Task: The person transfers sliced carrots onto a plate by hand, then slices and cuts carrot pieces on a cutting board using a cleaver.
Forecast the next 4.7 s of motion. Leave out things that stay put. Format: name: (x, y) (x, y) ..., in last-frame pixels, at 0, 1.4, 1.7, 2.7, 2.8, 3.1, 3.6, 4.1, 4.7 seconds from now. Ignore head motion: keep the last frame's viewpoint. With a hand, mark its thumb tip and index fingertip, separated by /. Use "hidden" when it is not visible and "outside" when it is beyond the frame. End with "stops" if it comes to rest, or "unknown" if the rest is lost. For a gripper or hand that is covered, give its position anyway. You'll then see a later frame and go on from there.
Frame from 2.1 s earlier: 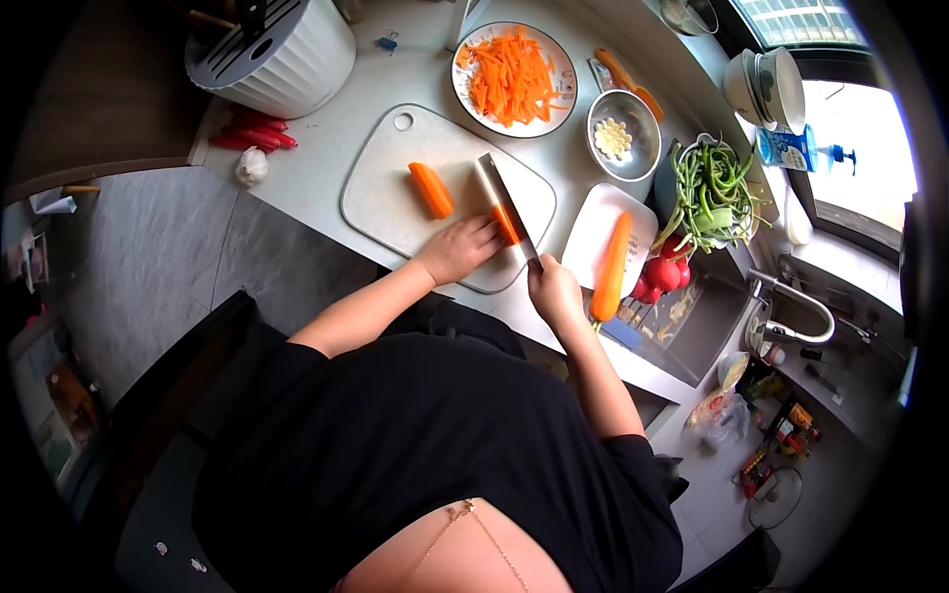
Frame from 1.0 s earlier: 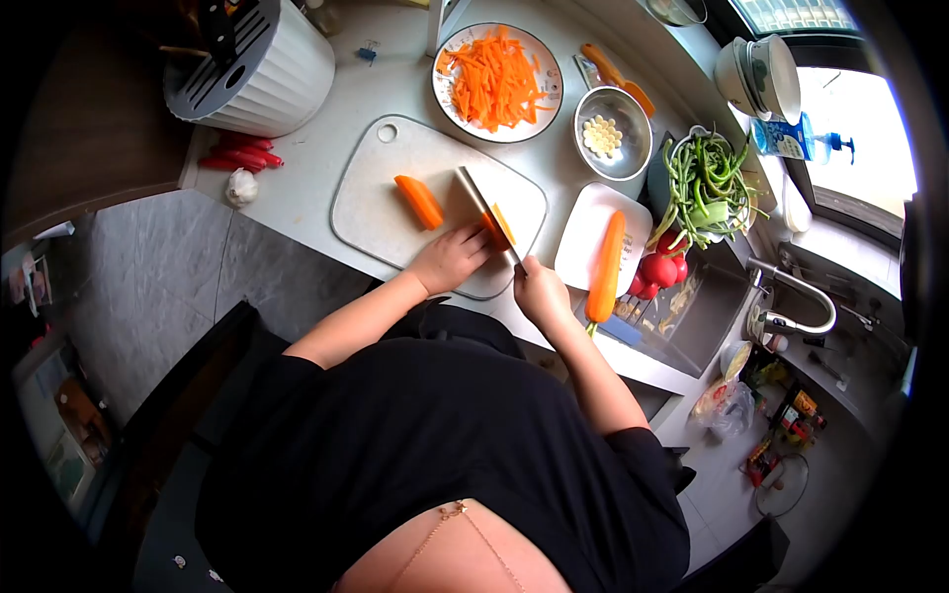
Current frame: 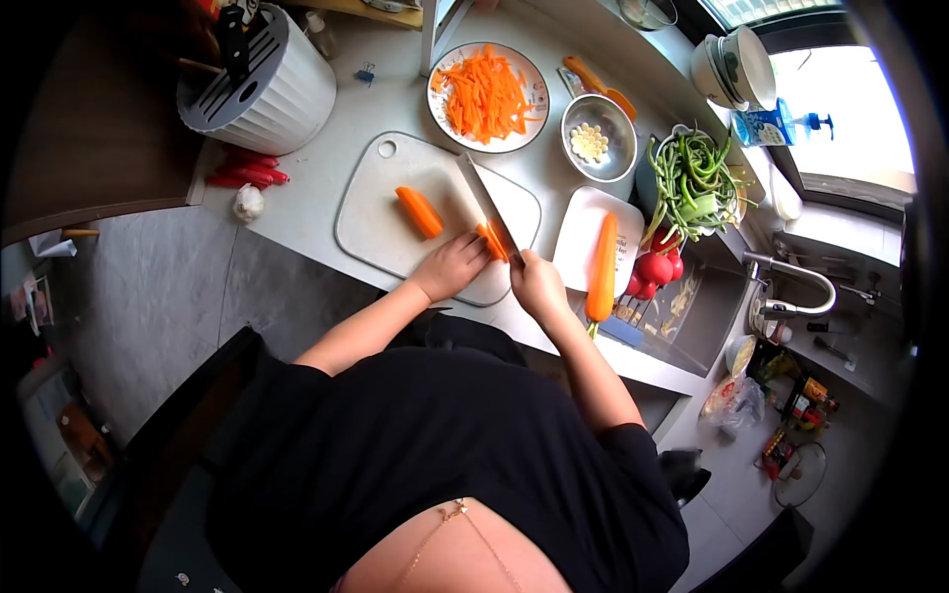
steel cleaver with black handle: (491, 208) (477, 225) (480, 205) (483, 219) (478, 208) (485, 214) (471, 201) (530, 235) (528, 214)
left hand: (480, 264)/(490, 249) (478, 267)/(490, 251) (477, 264)/(487, 249) (477, 263)/(490, 249) (480, 264)/(492, 250) (475, 262)/(486, 248) (478, 263)/(488, 248) (491, 251)/(486, 224) (516, 221)/(519, 192)
right hand: (513, 259)/(522, 266) (503, 273)/(511, 279) (503, 257)/(511, 263) (503, 272)/(509, 278) (498, 262)/(504, 268) (503, 269)/(509, 275) (491, 252)/(497, 261) (534, 279)/(535, 287) (506, 258)/(506, 272)

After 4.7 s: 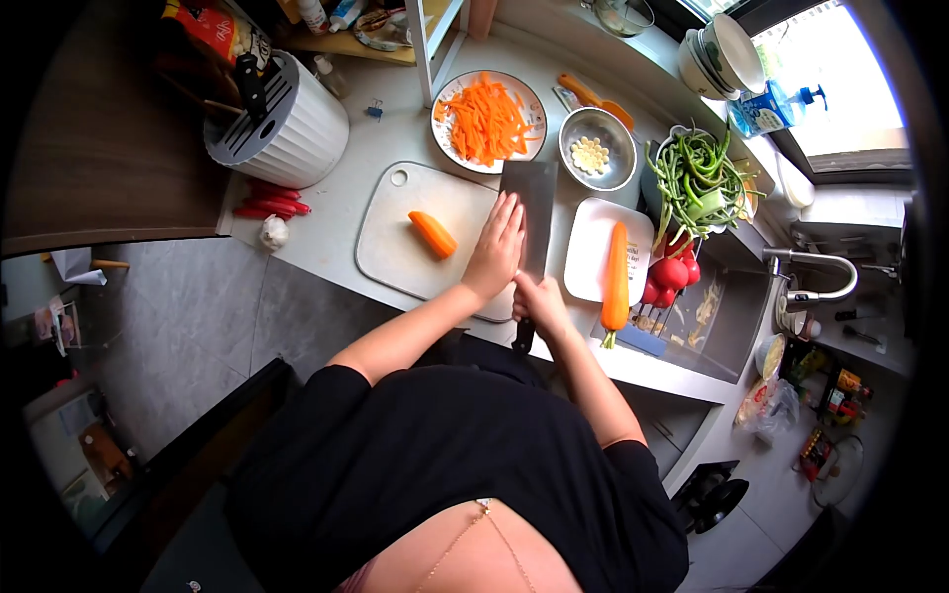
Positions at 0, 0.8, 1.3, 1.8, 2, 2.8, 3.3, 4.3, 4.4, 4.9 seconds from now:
steel cleaver with black handle: (532, 227) (614, 199) (658, 240) (648, 252) (630, 247) (568, 248) (517, 249) (497, 254) (498, 259) (497, 235)
tapered peeled carrot chunk: (433, 234) (433, 234) (433, 234) (433, 234) (433, 235) (488, 257) (498, 269) (494, 272) stops
left hand: (521, 234)/(520, 206) (496, 279)/(498, 272) (519, 218)/(515, 214) (433, 179)/(410, 175) (432, 213)/(403, 209) (486, 284)/(491, 268) (498, 272)/(499, 255) stops
right hand: (514, 271)/(515, 285) (593, 241)/(587, 252) (629, 283)/(625, 297) (620, 292)/(615, 306) (604, 289)/(602, 302) (560, 300)/(559, 306) (527, 306)/(532, 307) (510, 318)/(517, 318) (510, 319)/(517, 319) (513, 291)/(517, 291)

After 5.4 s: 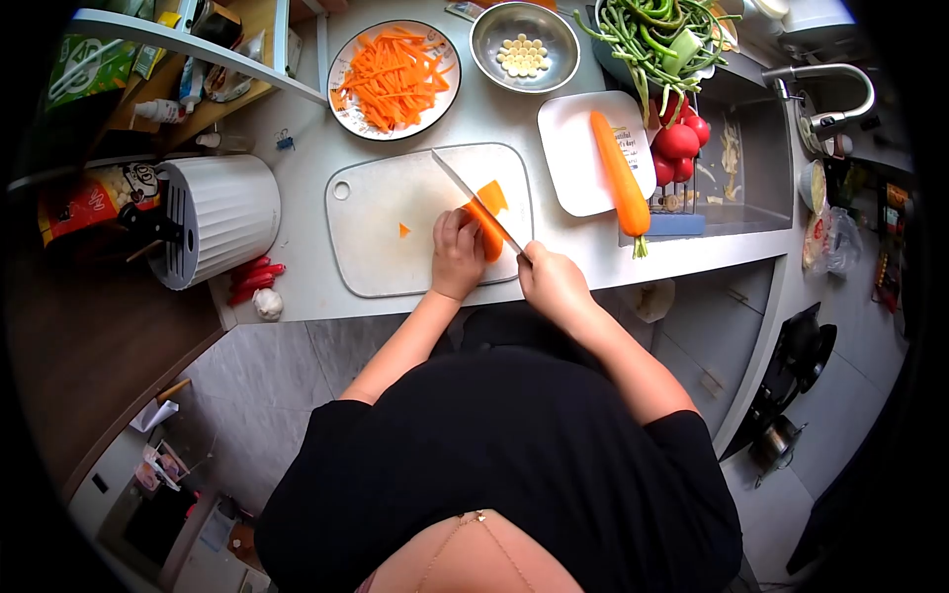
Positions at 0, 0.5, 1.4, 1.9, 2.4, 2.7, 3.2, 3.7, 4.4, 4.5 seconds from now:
steel cleaver with black handle: (480, 205) (473, 212) (487, 209) (475, 211) (476, 223) (466, 198) (470, 185) (500, 182) (477, 187) (479, 187)
tapered peeled carrot chunk: (483, 231) (484, 235) (485, 236) (483, 237) (483, 237) (485, 240) (484, 233) (442, 221) (434, 216) (434, 216)
right hand: (523, 261)/(531, 264) (519, 269)/(527, 270) (523, 260)/(530, 260) (517, 266)/(525, 266) (522, 282)/(528, 276) (513, 257)/(520, 253) (512, 233)/(520, 236) (533, 232)/(542, 235) (520, 230)/(531, 230) (522, 229)/(532, 229)

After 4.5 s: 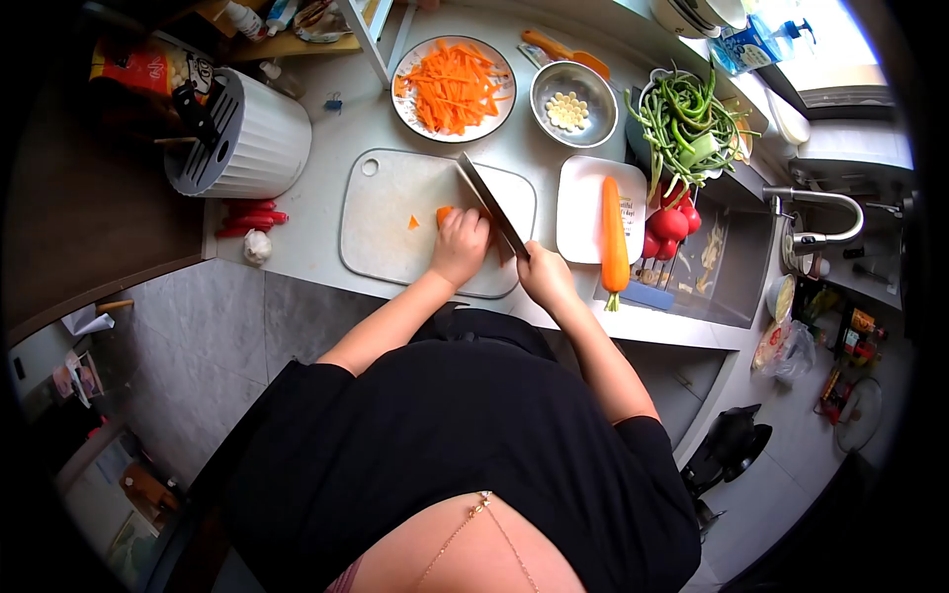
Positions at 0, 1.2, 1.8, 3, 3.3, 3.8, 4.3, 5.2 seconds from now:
steel cleaver with black handle: (495, 208) (473, 198) (468, 189) (466, 190) (472, 213) (474, 198) (458, 189) (474, 213)
right hand: (521, 255)/(528, 258) (502, 238)/(512, 240) (494, 229)/(504, 235) (496, 234)/(508, 240) (506, 258)/(517, 262) (505, 253)/(512, 256) (491, 240)/(498, 243) (507, 262)/(514, 266)

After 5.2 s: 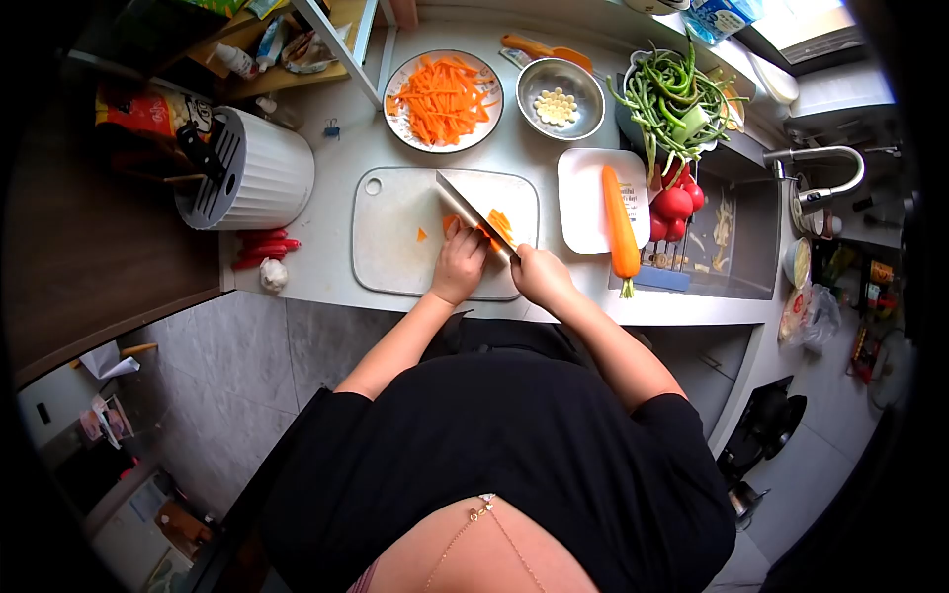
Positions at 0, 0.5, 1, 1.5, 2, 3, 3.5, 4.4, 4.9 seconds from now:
steel cleaver with black handle: (477, 218) (463, 198) (501, 208) (507, 213) (488, 223) (452, 230) (455, 235) (498, 220) (492, 225)
tapered peeled carrot chunk: (451, 227) (451, 227) (459, 231) (463, 247) (459, 247) (455, 239) (456, 239) (460, 251) (469, 255)
left hand: (485, 251)/(488, 237) (487, 252)/(489, 241) (474, 242)/(445, 213) (468, 265)/(477, 245) (445, 254)/(462, 242) (460, 261)/(463, 249) (458, 260)/(464, 247) (467, 261)/(452, 244) (464, 255)/(451, 226)
right hand: (516, 261)/(523, 264) (499, 242)/(506, 243) (525, 260)/(532, 265) (532, 268)/(535, 271) (519, 275)/(526, 278) (493, 287)/(499, 284) (492, 284)/(498, 282) (519, 276)/(526, 280) (515, 281)/(520, 286)

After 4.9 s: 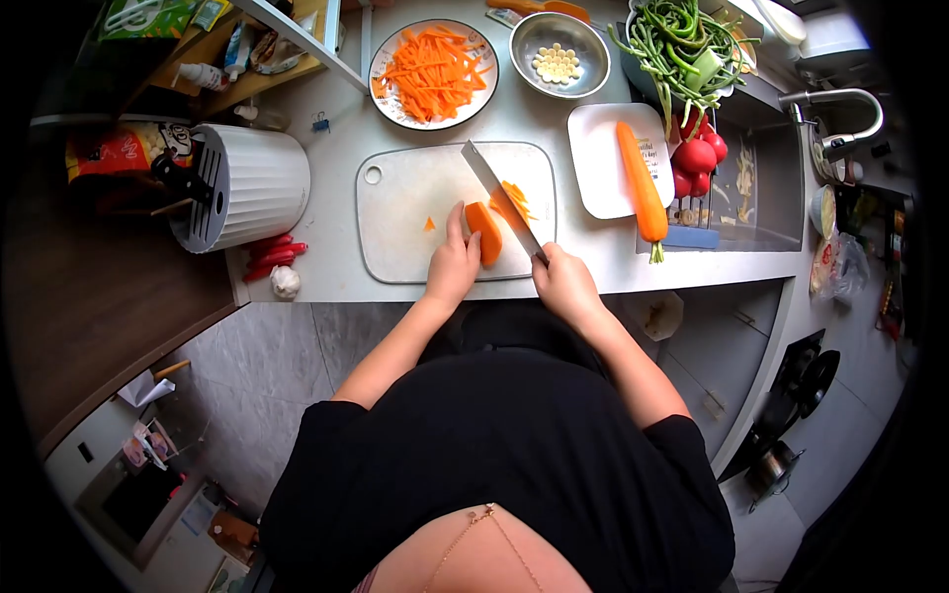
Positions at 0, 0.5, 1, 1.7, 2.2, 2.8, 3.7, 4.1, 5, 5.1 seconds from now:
steel cleaver with black handle: (504, 200) (518, 199) (481, 217) (469, 167) (452, 211) (439, 224) (436, 222) (433, 211) (447, 217) (445, 217)
tapered peeled carrot chunk: (483, 234) (485, 241) (483, 233) (454, 235) (459, 231) stops
left hand: (478, 236)/(460, 207) (476, 247)/(469, 221) (473, 249)/(465, 237) (451, 246)/(450, 231) (466, 244)/(453, 231) (459, 241)/(455, 225) (459, 245)/(461, 226) stops
right hand: (536, 259)/(542, 263) (544, 260)/(552, 265) (515, 270)/(526, 271) (501, 219)/(514, 222) (503, 261)/(509, 259) (501, 261)/(508, 259) stops

